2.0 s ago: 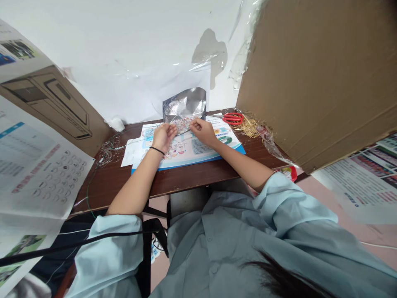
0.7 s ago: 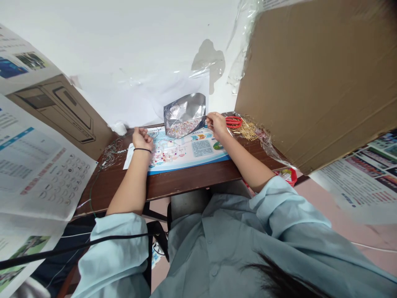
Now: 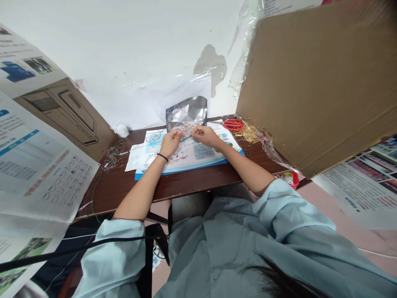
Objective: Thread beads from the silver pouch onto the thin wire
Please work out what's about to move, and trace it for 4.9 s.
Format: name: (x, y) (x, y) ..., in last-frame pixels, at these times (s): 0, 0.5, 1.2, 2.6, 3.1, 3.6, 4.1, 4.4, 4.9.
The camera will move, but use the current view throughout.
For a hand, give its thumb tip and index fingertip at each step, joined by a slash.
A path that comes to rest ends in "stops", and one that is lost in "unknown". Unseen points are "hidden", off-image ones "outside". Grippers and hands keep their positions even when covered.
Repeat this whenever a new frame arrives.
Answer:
thin beading wire: (188, 135) (186, 128) (201, 125) (189, 136) (195, 131) (197, 129) (192, 130) (192, 134) (193, 134)
left hand: (180, 133)/(183, 138) (165, 128)/(167, 131) (183, 131)/(187, 131) (190, 137)/(177, 120) (183, 132)/(187, 131) (188, 120)/(188, 121) (190, 135)/(189, 131) (192, 136)/(191, 134) (192, 136)/(192, 135)
right hand: (194, 135)/(194, 137) (209, 128)/(206, 130) (215, 126)/(213, 124) (187, 134)/(186, 137) (197, 127)/(199, 124) (198, 128)/(200, 129) (195, 130)/(191, 128) (195, 133)/(193, 135) (195, 132)/(194, 132)

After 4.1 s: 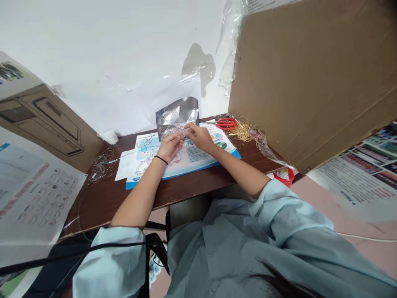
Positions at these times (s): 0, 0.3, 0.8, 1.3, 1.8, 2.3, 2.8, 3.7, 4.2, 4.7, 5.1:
left hand: (183, 138)/(181, 135) (185, 140)/(183, 137) (185, 139)/(184, 138) (184, 138)/(182, 137) (184, 137)/(183, 136) (184, 138)/(183, 136) (186, 138)/(184, 137) (184, 136)/(183, 141) (162, 131)/(161, 133) (161, 126)/(159, 130) (182, 133)/(180, 139)
right hand: (187, 133)/(183, 130) (188, 136)/(186, 138) (188, 134)/(186, 135) (187, 133)/(186, 137) (187, 135)/(186, 139) (187, 134)/(187, 138) (186, 135)/(186, 139) (184, 139)/(182, 140) (190, 135)/(188, 136) (203, 133)/(201, 134) (192, 130)/(188, 131)

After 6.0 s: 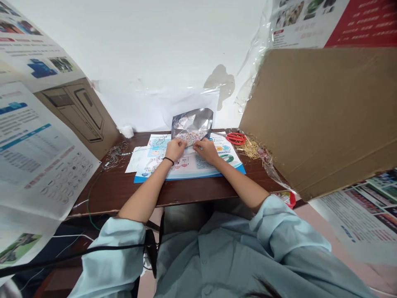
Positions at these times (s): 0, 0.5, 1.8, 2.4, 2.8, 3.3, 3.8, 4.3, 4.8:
left hand: (185, 143)/(184, 149) (185, 148)/(188, 149) (193, 144)/(192, 143) stops

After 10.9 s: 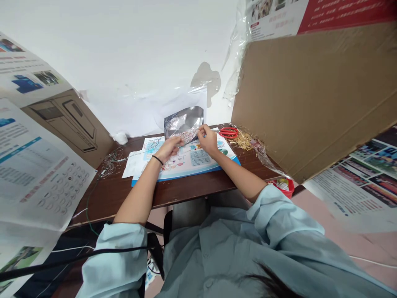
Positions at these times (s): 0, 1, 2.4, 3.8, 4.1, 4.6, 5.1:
thin beading wire: (191, 137) (185, 134) (197, 132) (185, 142) (186, 141) (185, 145) (185, 145)
left hand: (185, 139)/(181, 142) (166, 128)/(164, 124) unknown
right hand: (200, 133)/(197, 132) (198, 133)/(198, 134) (215, 137)/(212, 132) (184, 142)/(185, 145) (186, 139)/(187, 142) (189, 144)/(191, 145) (188, 144)/(191, 146)

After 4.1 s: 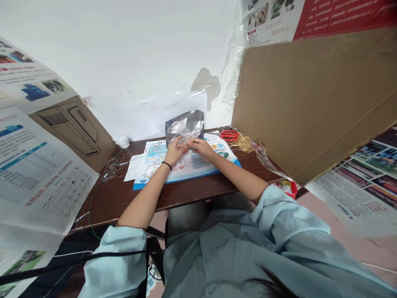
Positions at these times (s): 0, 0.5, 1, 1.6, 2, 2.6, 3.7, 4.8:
left hand: (188, 148)/(184, 137) (178, 151)/(182, 150) (178, 149)/(179, 152) (179, 149)/(181, 151) (178, 147)/(181, 149) (192, 146)/(189, 147) stops

